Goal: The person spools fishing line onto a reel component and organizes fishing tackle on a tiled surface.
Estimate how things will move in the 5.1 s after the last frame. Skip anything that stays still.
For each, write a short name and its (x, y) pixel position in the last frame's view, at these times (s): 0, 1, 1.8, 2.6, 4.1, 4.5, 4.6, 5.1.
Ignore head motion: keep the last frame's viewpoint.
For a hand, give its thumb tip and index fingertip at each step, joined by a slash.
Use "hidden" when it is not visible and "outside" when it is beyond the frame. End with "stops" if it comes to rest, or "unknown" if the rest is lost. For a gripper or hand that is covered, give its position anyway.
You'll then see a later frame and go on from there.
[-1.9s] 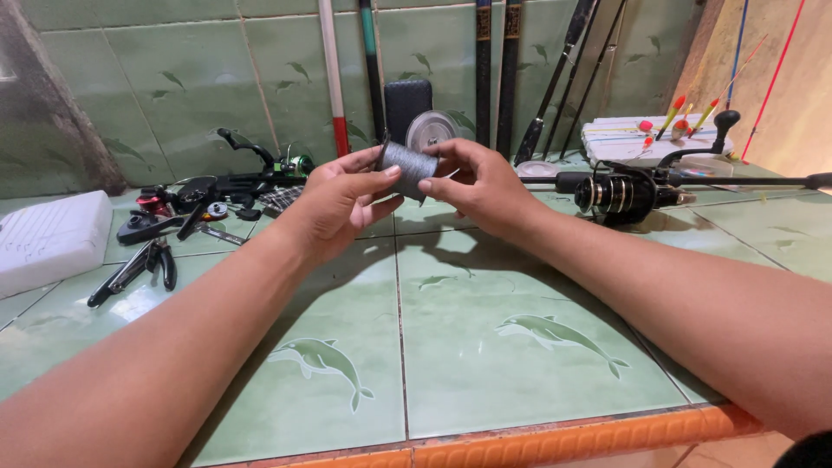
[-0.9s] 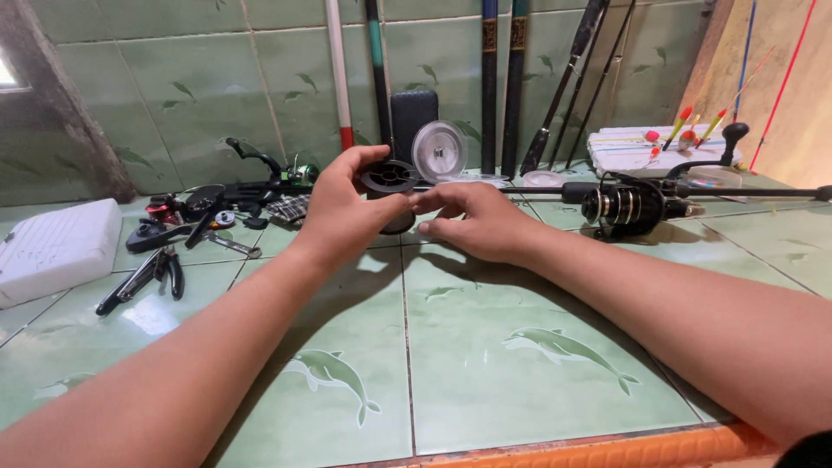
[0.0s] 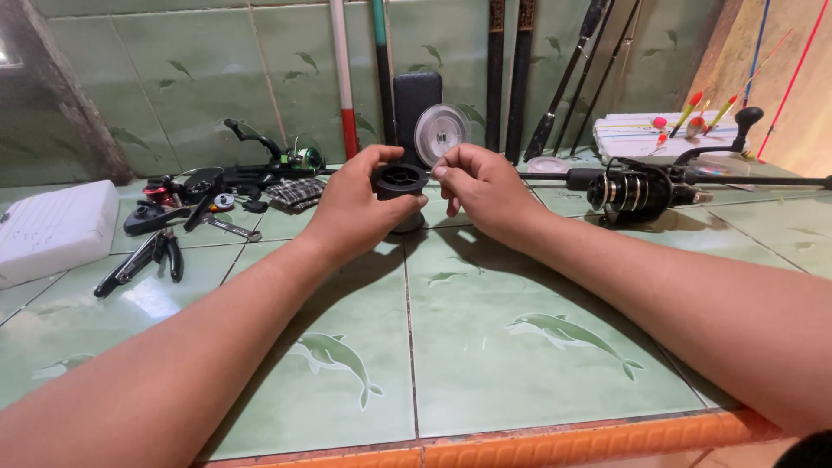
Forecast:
black spool of gray fishing line: (400, 192) (379, 176) (358, 172) stops
left hand: (420, 201)/(403, 153) (384, 189)/(392, 149) (409, 191)/(413, 192) (388, 202)/(390, 204) (418, 195)/(425, 204) (418, 204)/(418, 207) (415, 201)/(416, 205) (400, 202)/(399, 211)
right hand: (440, 171)/(433, 178) (448, 180)/(444, 187) (437, 189)/(432, 190) (452, 188)/(453, 192) (440, 191)/(441, 202) (462, 190)/(460, 190) (481, 186)/(476, 184) (483, 204)/(479, 206)

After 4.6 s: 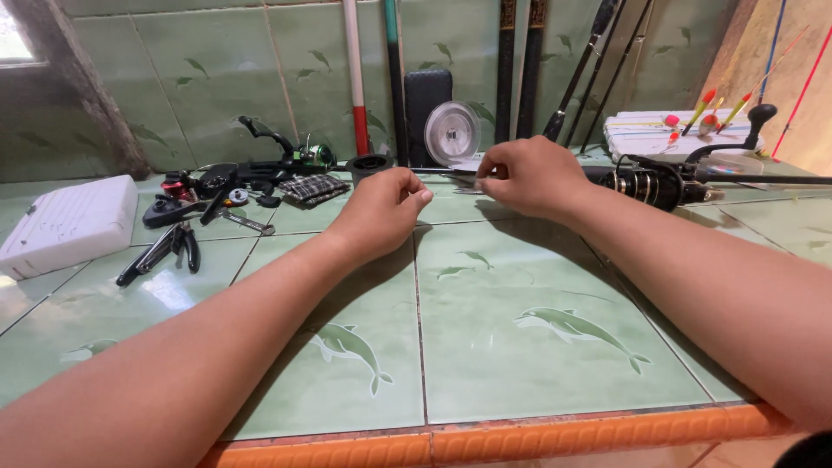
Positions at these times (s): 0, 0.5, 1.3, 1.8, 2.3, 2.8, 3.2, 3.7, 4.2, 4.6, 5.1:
clear line spool with blue and white label: (464, 169) (464, 169) (464, 169) (464, 169) (493, 144) (482, 132) (471, 130) (456, 130) (469, 141) (481, 161) (467, 165)
small metal line snips: hidden hidden hidden hidden hidden (479, 185) (479, 185) (479, 185) (479, 185) (495, 191) (483, 163)
left hand: (425, 197)/(426, 201) (410, 197)/(409, 206) (404, 184)/(404, 186) (460, 183)/(461, 165) (453, 178)/(452, 166) (453, 157)/(454, 145) (445, 146)/(442, 142) (437, 144)/(434, 139) (441, 154)/(446, 139) (439, 165)/(451, 159) (454, 167)/(452, 185)
right hand: (491, 182)/(486, 180) (493, 200)/(489, 202) (494, 177)/(490, 180) (512, 188)/(516, 174) (517, 181)/(527, 167) (531, 176)/(529, 180) (505, 157)/(495, 164) (502, 159)/(506, 171) (508, 159)/(516, 170) (513, 176)/(516, 183) (492, 185)/(491, 157)

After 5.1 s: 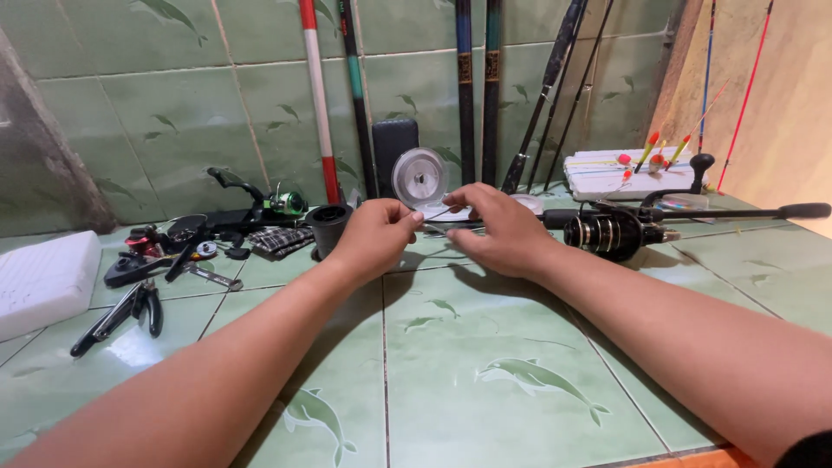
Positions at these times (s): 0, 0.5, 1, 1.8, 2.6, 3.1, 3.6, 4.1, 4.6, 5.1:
small metal line snips: (443, 213) (456, 205) (433, 188) (438, 200) (433, 216) (440, 210) (447, 193) (439, 209) (431, 218) (428, 214)
left hand: (417, 217)/(417, 233) (388, 303)/(380, 296) (402, 240)/(399, 242) (394, 223)/(398, 224) (412, 229)/(411, 226) (409, 230)/(411, 226) (390, 216)/(393, 216) (385, 208)/(388, 210) (401, 210)/(403, 213) (405, 215)/(410, 216)
right hand: (452, 234)/(450, 207) (454, 217)/(456, 220) (428, 195)/(438, 212) (431, 211)/(420, 204) (423, 224)/(429, 238) (429, 218)/(430, 226) (440, 194)/(439, 223) (427, 210)/(421, 220) (422, 220)/(419, 230) (422, 219)/(423, 236)

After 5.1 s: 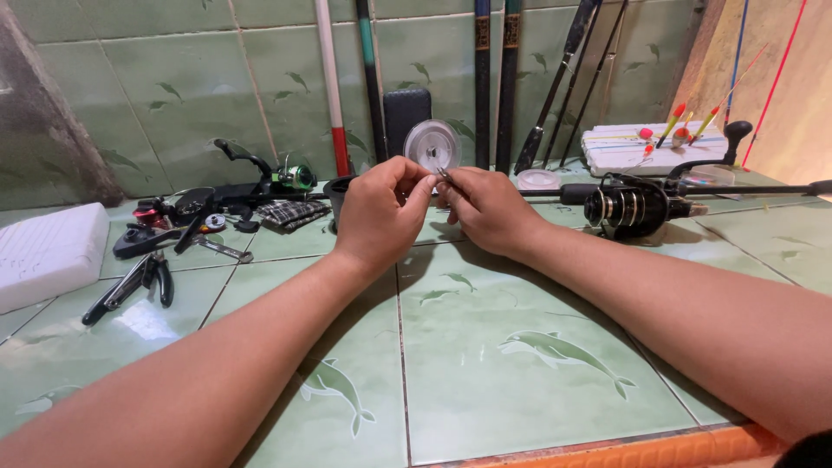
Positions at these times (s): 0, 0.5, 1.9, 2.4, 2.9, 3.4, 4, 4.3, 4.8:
small metal line snips: (450, 181) (446, 181) (443, 179) (442, 179) (442, 182) (440, 180) (446, 178) (458, 169) (466, 173)
right hand: (444, 185)/(444, 204) (442, 185)/(445, 213) (447, 192)/(459, 201) (451, 196)/(457, 204) (450, 195)/(456, 207) (448, 191)/(452, 202) (443, 189)/(441, 192) (458, 182)/(455, 201) (445, 183)/(439, 184)

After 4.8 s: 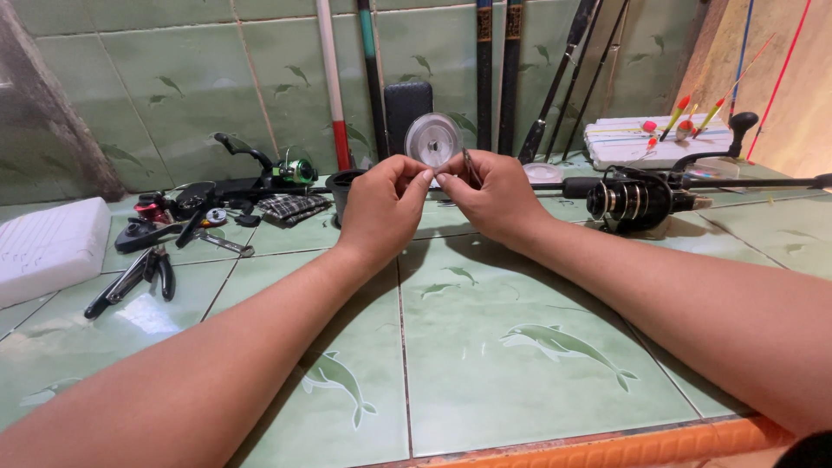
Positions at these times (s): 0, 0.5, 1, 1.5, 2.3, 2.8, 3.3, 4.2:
small metal line snips: (468, 166) (504, 150) (511, 145) (478, 167) hidden hidden hidden hidden
left hand: (424, 175)/(431, 175) (425, 179)/(433, 176) (424, 182)/(430, 181) (407, 173)/(418, 173) (423, 182)/(430, 184) (427, 187)/(430, 189) (405, 197)/(404, 199) (379, 222)/(357, 193)
right hand: (447, 177)/(440, 178) (478, 167)/(474, 165) (489, 156)/(489, 170) (478, 171)/(476, 156) (444, 186)/(439, 168) (447, 187)/(448, 185) (478, 162)/(481, 168) (474, 191)/(482, 197)

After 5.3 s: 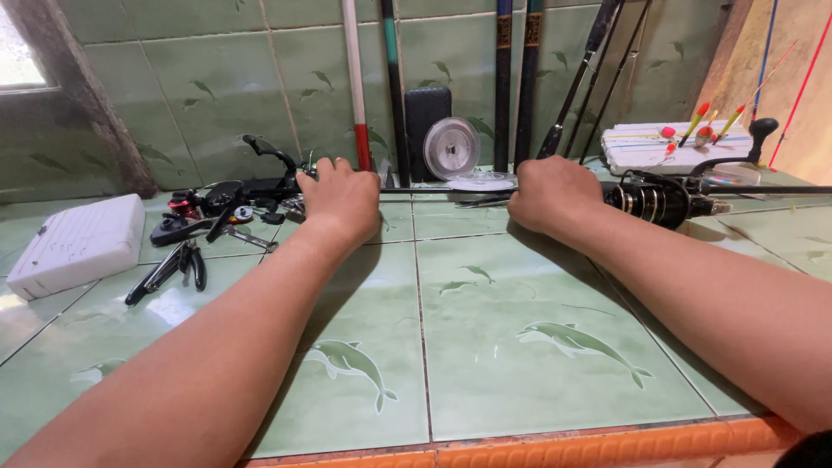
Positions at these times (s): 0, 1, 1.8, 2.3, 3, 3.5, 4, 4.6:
clear line spool with blue and white label: (482, 182) (482, 182) (482, 182) (482, 182) (485, 160) (461, 145) (433, 130) (447, 152)
left hand: (366, 199)/(368, 193) (467, 213)/(468, 186) (441, 227)/(435, 238) (441, 213)/(441, 208) (456, 176)/(452, 168) (442, 166)/(434, 161) (400, 146)/(395, 133) (408, 165)/(401, 144)
right hand: (522, 196)/(533, 196) (499, 127)/(521, 187) (494, 210)/(489, 209) (496, 204)/(507, 207) (538, 198)/(547, 210) stops

